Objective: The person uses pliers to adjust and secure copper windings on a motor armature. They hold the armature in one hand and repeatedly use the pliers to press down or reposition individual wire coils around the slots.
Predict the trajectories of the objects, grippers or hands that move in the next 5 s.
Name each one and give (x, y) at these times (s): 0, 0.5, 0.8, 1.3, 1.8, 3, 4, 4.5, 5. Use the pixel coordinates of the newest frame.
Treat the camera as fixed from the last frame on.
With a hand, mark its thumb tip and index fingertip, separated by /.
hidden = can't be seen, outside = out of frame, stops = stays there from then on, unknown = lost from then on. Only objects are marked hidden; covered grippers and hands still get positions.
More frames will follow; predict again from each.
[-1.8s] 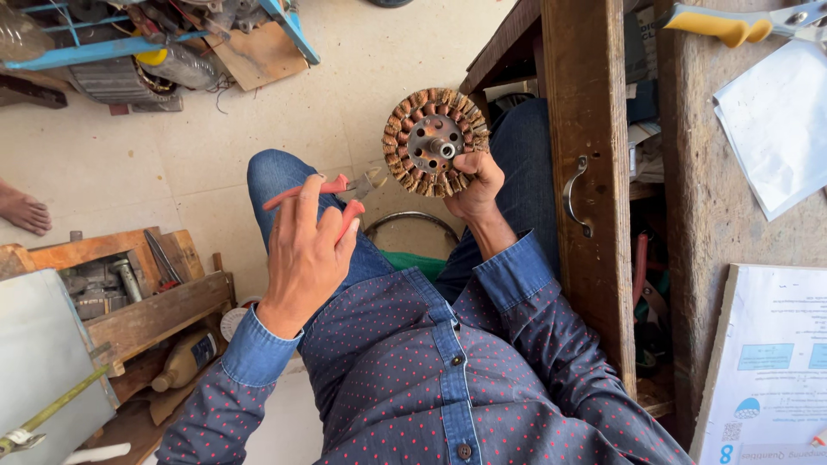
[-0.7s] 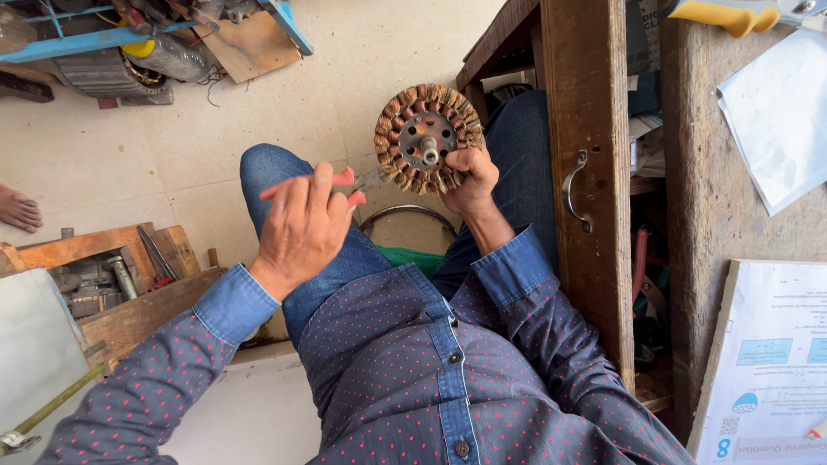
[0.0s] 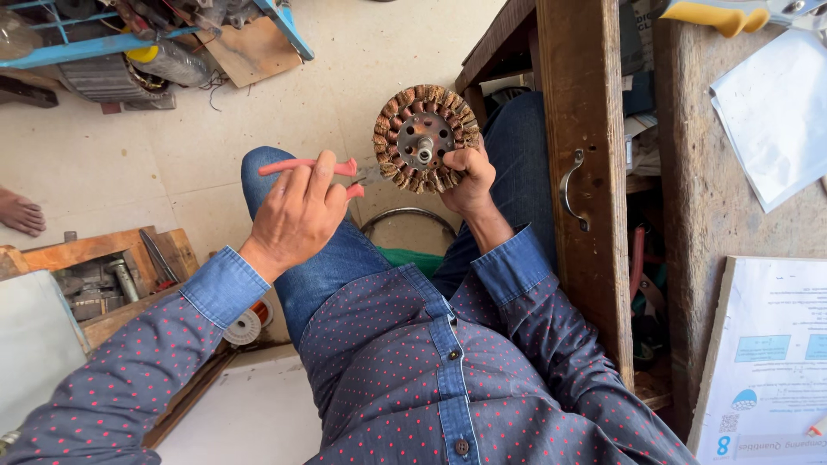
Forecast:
red-handled pliers: (339, 177) (339, 165) (356, 186) (329, 179) (335, 174) (339, 180) (336, 174) (342, 194) (329, 175)
left hand: (347, 193)/(324, 197) (342, 180)/(326, 176) (368, 203)/(352, 202) (345, 204)/(321, 202) (355, 202)/(328, 202) (359, 206)/(333, 205) (355, 193)/(323, 176) (349, 207)/(329, 212) (351, 198)/(329, 198)
right hand: (456, 164)/(438, 124) (455, 145)/(448, 149) (458, 154)/(443, 123) (465, 147)/(426, 109) (462, 142)/(435, 119) (470, 149)/(431, 108) (465, 156)/(427, 106) (454, 164)/(418, 110) (461, 150)/(430, 109)

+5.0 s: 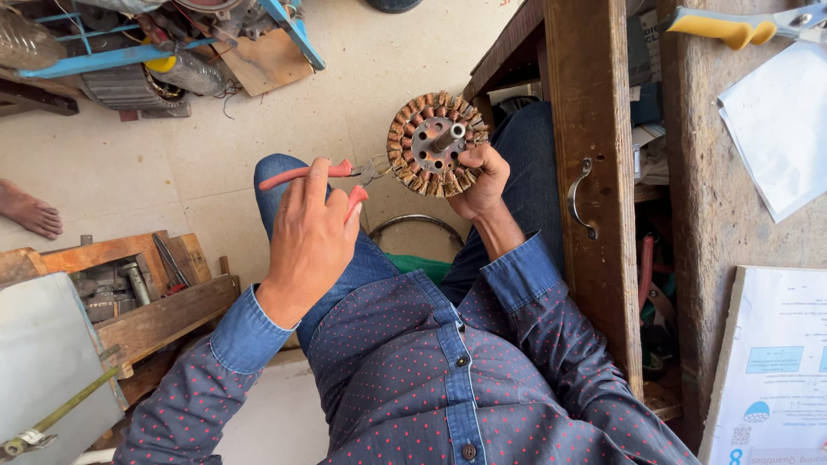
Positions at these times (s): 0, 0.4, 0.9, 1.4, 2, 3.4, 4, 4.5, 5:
red-handled pliers: (340, 182) (341, 183) (343, 179) (352, 175) (340, 187) (356, 179) (340, 219) (345, 196) (348, 191)
left hand: (361, 205)/(339, 204) (362, 209)/(340, 204) (357, 203)/(337, 201) (371, 193)/(342, 179) (359, 211)/(335, 211) (368, 193)/(348, 170) (353, 228)/(353, 218) (368, 219)/(339, 220) (364, 209)/(336, 206)
right hand: (469, 158)/(438, 118) (469, 159)/(439, 115) (469, 160)/(434, 125) (464, 171)/(438, 119) (478, 155)/(436, 114) (481, 162)/(465, 145) (480, 169)/(437, 121) (478, 168)/(450, 122) (475, 179)/(442, 121)

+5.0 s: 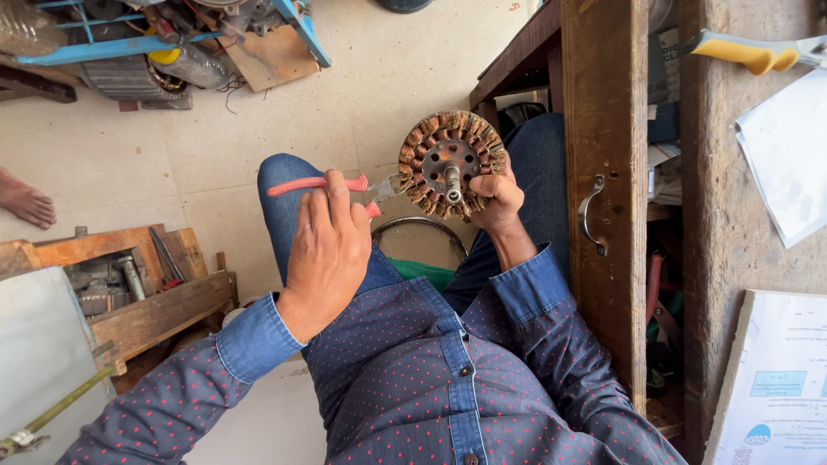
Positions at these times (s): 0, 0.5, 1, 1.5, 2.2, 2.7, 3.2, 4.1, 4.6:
round motor armature with copper windings: (451, 164) (448, 162) (453, 157) (443, 161) (422, 168) (429, 182) (439, 143) (449, 144) (448, 143)
red-handled pliers: (354, 195) (356, 188) (358, 182) (357, 190) (357, 202) (411, 150) (412, 94) (371, 217) (373, 212)
left hand: (370, 214)/(342, 210) (366, 208)/(345, 198) (365, 199)/(348, 187) (365, 200)/(351, 187) (371, 208)/(362, 198) (424, 151)/(417, 150) (435, 107)/(422, 115) (391, 239)/(371, 245) (395, 232)/(374, 237)
right hand: (483, 187)/(451, 127) (480, 190)/(451, 134) (480, 179)/(453, 123) (476, 178)/(445, 127) (459, 174)/(429, 154) (458, 147)/(423, 144) (462, 148)/(434, 132) (479, 152)/(450, 123) (479, 152)/(457, 120)

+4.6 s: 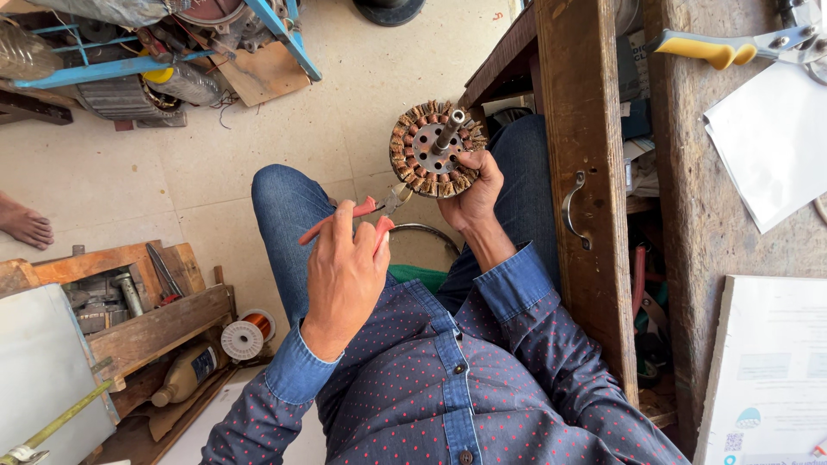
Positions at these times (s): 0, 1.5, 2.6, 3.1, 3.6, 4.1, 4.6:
round motor armature with copper windings: (437, 149) (440, 149) (441, 150) (443, 147) (447, 148) (459, 145) (462, 146)
red-handled pliers: (364, 217) (365, 219) (367, 216) (364, 213) (369, 206) (378, 195) (378, 193)
left hand: (387, 236)/(366, 242) (386, 228)/(366, 237) (377, 222)/(356, 232) (386, 229)/(370, 230) (390, 216)/(378, 221) (395, 204)/(383, 205) (396, 210)/(381, 211)
right hand: (467, 156)/(444, 126) (466, 163)/(450, 144) (462, 168)/(459, 161) (468, 162)/(464, 158) (471, 167)/(471, 159) (476, 173)/(480, 144) (479, 180)/(478, 145)

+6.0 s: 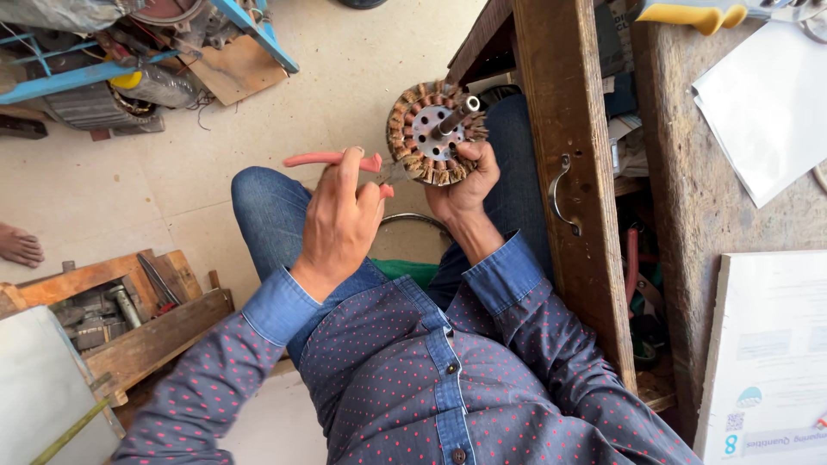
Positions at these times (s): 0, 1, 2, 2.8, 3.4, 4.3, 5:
red-handled pliers: (364, 173) (355, 208) (356, 199) (357, 191) (366, 172) (343, 194) (346, 191)
left hand: (380, 186)/(366, 190) (383, 224)/(360, 229) (380, 210)/(358, 209) (381, 201)/(360, 208) (373, 179)/(352, 177) (368, 211)/(346, 214) (360, 195)/(337, 190)
right hand: (466, 146)/(448, 118) (470, 158)/(453, 132) (464, 165)/(454, 134) (464, 159)/(455, 133) (468, 140)/(445, 111) (463, 145)/(435, 107) (457, 157)/(441, 128)

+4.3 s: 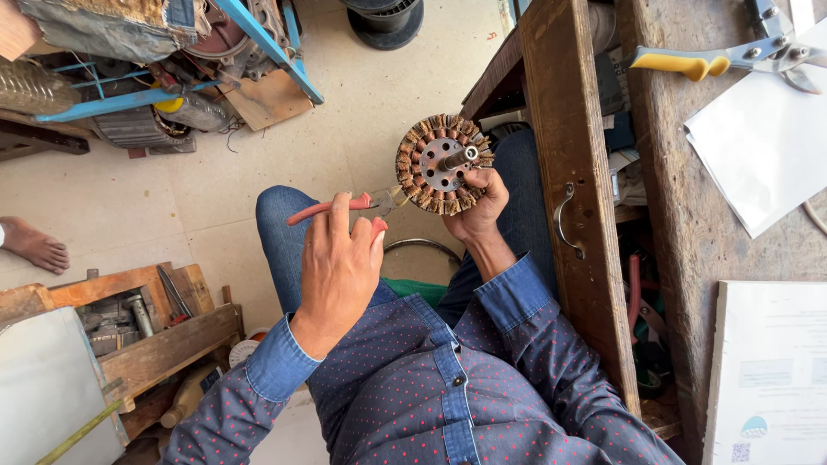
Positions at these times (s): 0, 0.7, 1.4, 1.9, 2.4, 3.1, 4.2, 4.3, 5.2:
red-handled pliers: (360, 213) (363, 210) (362, 217) (358, 219) (355, 213) (358, 215) (358, 211) (359, 210) (359, 190)
left hand: (383, 230)/(363, 231) (376, 215)/(355, 209) (378, 233)/(371, 228) (366, 226)/(352, 231) (375, 229)/(359, 229) (373, 229)/(361, 223) (373, 222)/(358, 226) (375, 221)/(358, 225) (371, 199)/(354, 203)
right hand: (474, 173)/(449, 138) (468, 184)/(454, 158) (460, 189)/(448, 169) (462, 179)/(463, 179) (464, 179)/(461, 174) (464, 188)/(453, 162) (466, 191)/(453, 161) (463, 194)/(447, 164) (469, 182)/(459, 165)

